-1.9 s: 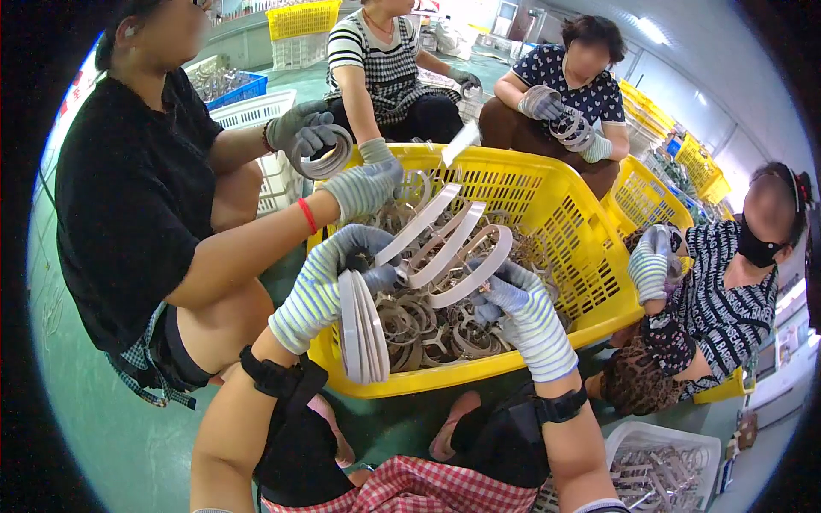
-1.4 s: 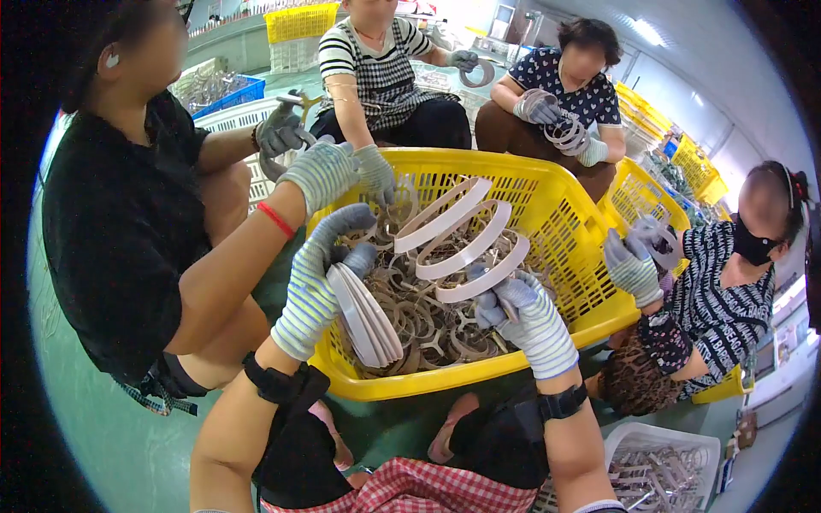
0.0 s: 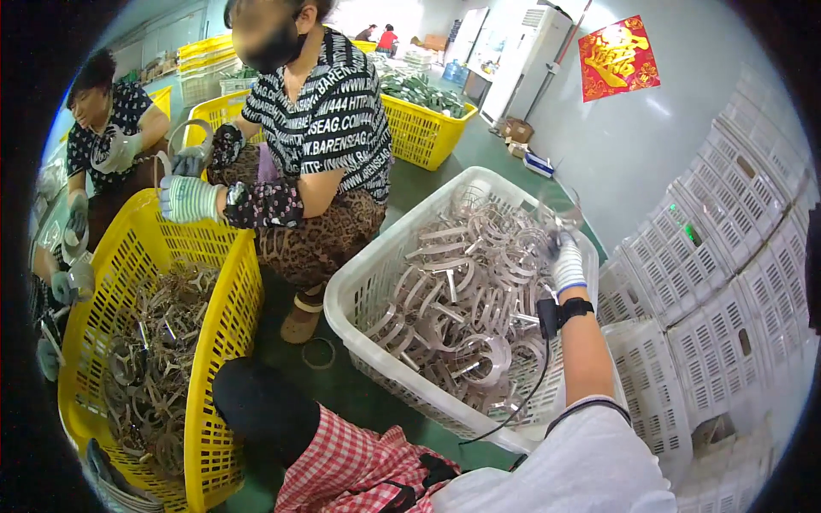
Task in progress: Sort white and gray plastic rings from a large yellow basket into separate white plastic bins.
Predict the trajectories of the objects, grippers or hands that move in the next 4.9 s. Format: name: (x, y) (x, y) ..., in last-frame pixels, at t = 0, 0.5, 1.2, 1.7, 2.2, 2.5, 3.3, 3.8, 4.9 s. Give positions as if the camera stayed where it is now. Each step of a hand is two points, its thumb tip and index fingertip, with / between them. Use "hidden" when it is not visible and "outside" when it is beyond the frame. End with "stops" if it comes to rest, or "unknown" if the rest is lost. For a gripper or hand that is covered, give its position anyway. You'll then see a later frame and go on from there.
stack of pale gray plastic rings: (118, 482) (123, 494) (131, 511) (127, 501) hidden hidden (143, 456) (139, 477) (147, 463)
three-pronged metal rack with three rings: (554, 215) (578, 263) hidden hidden hidden hidden hidden hidden hidden
three-pronged metal ring rack: hidden hidden hidden hidden hidden hidden (91, 408) (95, 423) (108, 419)
right hand: (562, 230)/(558, 230) (590, 276)/(584, 276) (517, 148)/(502, 147) (67, 344)/(71, 349) (139, 393)/(140, 386) (167, 401)/(167, 399) (110, 412)/(97, 405) (127, 431)/(111, 433) (112, 434)/(116, 436)

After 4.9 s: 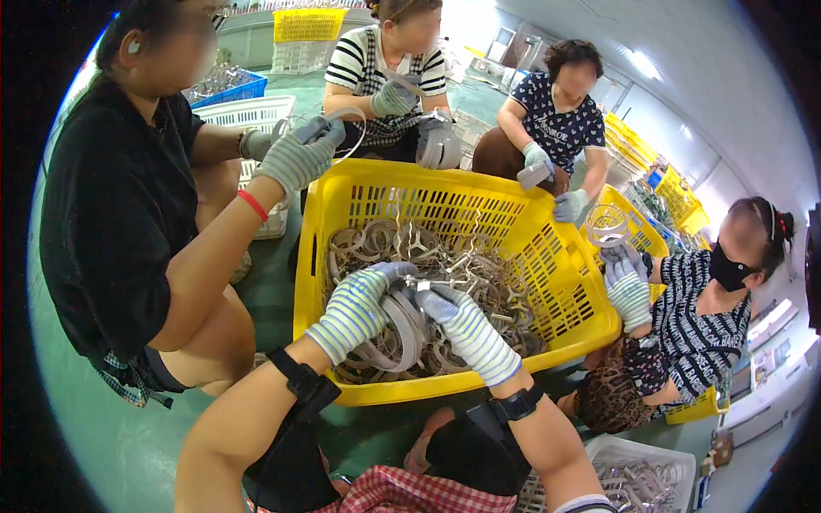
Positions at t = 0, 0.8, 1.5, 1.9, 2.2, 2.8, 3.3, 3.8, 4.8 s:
stack of pale gray plastic rings: (395, 333) (390, 327) (333, 308) (346, 328) (341, 320) (339, 315) (355, 335) (334, 320) (345, 311)
three-pronged metal ring rack: (427, 281) (480, 260) (452, 270) (463, 260) (453, 266) (452, 281) (462, 259) (439, 288) (493, 268)
left hand: (401, 304)/(410, 272) (388, 288)/(389, 282) (372, 238)/(381, 228) (389, 255)/(406, 248) (375, 242)/(392, 230) (367, 247)/(378, 244) (392, 255)/(404, 247) (362, 246)/(373, 243) (389, 252)/(409, 264)
right hand: (423, 295)/(410, 291) (471, 268)/(466, 261) (451, 287)/(445, 299) (482, 259)/(475, 269) (470, 272)/(461, 282) (480, 280)/(448, 306) (471, 269)/(471, 274) (449, 299)/(436, 305) (472, 265)/(464, 256)

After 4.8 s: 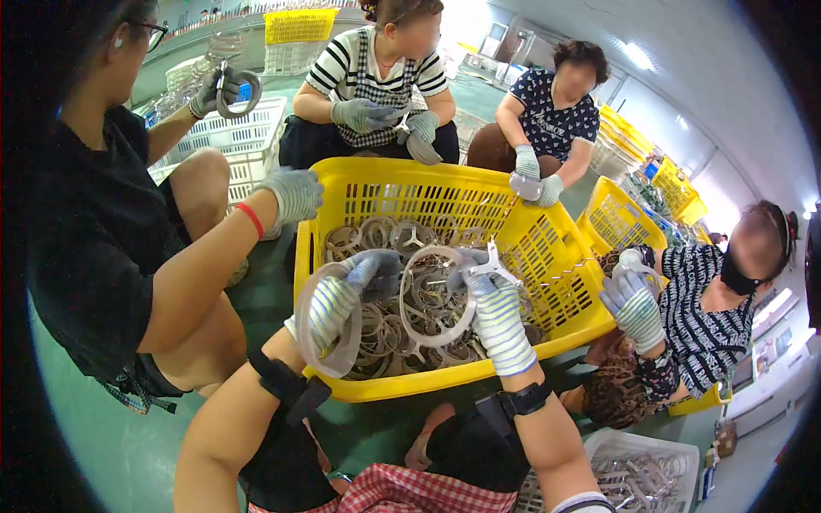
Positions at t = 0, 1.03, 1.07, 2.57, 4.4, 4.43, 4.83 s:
stack of pale gray plastic rings: (330, 322) (308, 297) (308, 297) (355, 328) (371, 308) (370, 308) (379, 310)
three-pronged metal ring rack: (489, 269) (438, 268) (435, 267) (432, 245) (418, 244) (417, 244) (410, 246)
left hand: (375, 257)/(397, 268) (349, 229)/(358, 230) (350, 230)/(357, 231) (384, 270)/(390, 226) (371, 250)/(381, 208) (369, 250)/(381, 209) (381, 267)/(383, 223)
right hand: (466, 267)/(458, 257) (443, 283)/(438, 261) (442, 286)/(435, 264) (442, 273)/(438, 267) (433, 263)/(419, 282) (435, 263)/(420, 282) (419, 263)/(413, 272)

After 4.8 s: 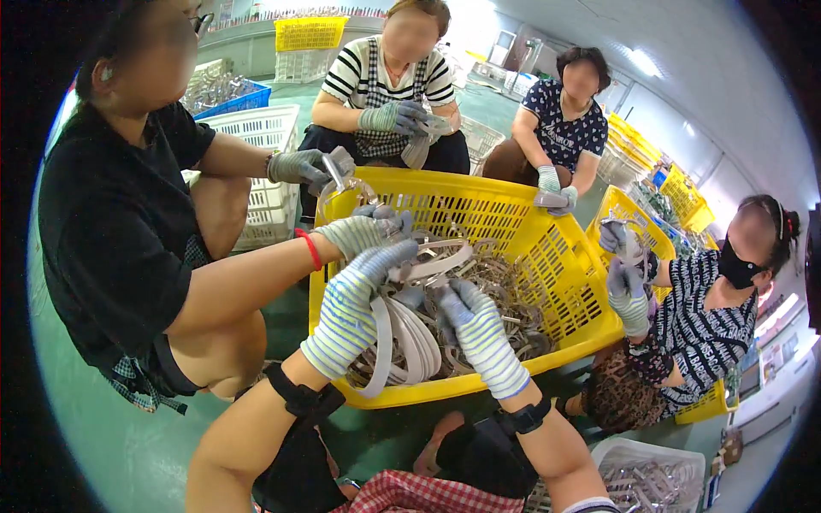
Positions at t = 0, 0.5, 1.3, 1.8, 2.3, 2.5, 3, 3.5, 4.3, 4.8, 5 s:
stack of pale gray plastic rings: (403, 344) (392, 331) (387, 337) (396, 334) (403, 344) (440, 314) (432, 303) (421, 293) (355, 294) (296, 251) (299, 248)
three-pronged metal ring rack: (434, 271) (432, 268) (459, 269) (453, 287) (448, 294) (485, 280) (482, 283) (483, 282) (509, 278) (454, 291) (448, 293)
left hand: (404, 295)/(407, 247) (380, 286)/(390, 239) (381, 282)/(390, 254) (396, 299)/(400, 266) (396, 298)/(411, 259) (424, 307)/(425, 276) (440, 342)/(446, 337) (434, 325)/(444, 322) (419, 325)/(429, 309) (353, 240)/(366, 238) (357, 243)/(371, 248)
right hand: (445, 290)/(436, 298) (459, 292)/(435, 309) (447, 285)/(436, 285) (437, 313)/(413, 304) (434, 323)/(409, 294) (458, 296)/(450, 271) (462, 294)/(444, 285) (459, 296)/(449, 281) (488, 276)/(476, 288) (461, 317)/(455, 289) (458, 321)/(454, 295)

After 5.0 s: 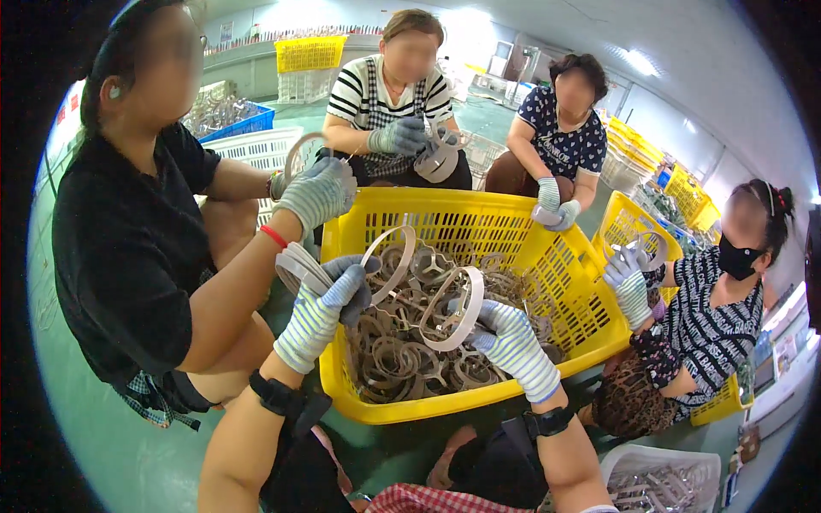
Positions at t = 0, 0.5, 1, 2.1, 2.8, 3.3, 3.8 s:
stack of pale gray plastic rings: (304, 271) (305, 267) (295, 266) (326, 274) (329, 287) stops
three-pronged metal ring rack: (450, 309) (457, 302) (481, 292) (474, 280) (461, 265) (455, 273) (461, 272)
left hand: (358, 265)/(373, 268) (355, 260)/(370, 266) (343, 253)/(360, 254) (405, 311)/(406, 288) (411, 304)/(402, 248) (401, 299)/(405, 271) (398, 297)/(395, 258)
right hand: (460, 335)/(456, 310) (464, 324)/(467, 304) (484, 311)/(488, 290) (496, 303)/(492, 278) (480, 297)/(480, 281) (480, 293)/(469, 294) (484, 297)/(473, 303)

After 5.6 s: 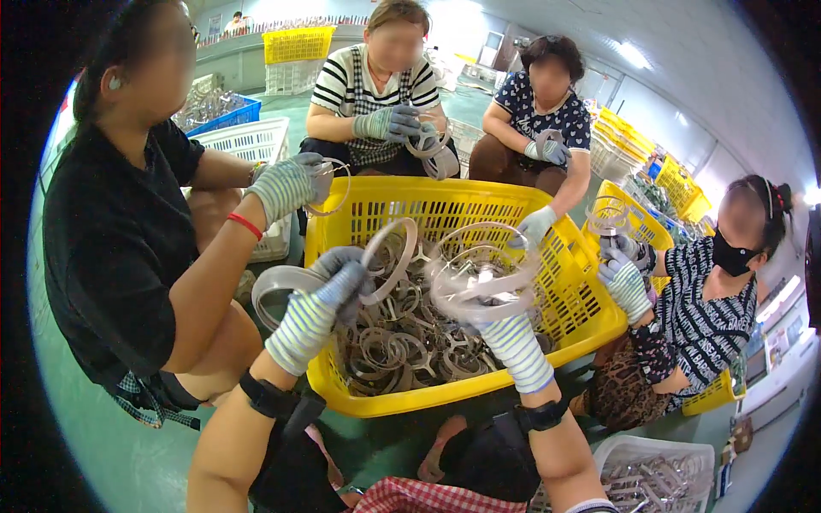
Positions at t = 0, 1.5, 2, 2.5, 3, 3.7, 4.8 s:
three-pronged metal ring rack: (482, 274) (422, 265) (425, 265) (421, 256) (433, 241) (410, 245) (400, 253)
left hand: (366, 272)/(372, 268) (360, 274)/(361, 245) (366, 287)/(369, 258) (361, 269)/(357, 238) (361, 257)/(356, 229) (360, 255)/(358, 231) (341, 252)/(345, 252)
right hand: (455, 312)/(460, 288) (467, 288)/(460, 287) (468, 290)/(461, 296) (467, 278)/(455, 289) (478, 263)/(448, 295) (456, 270)/(430, 301) (438, 279)/(440, 277)

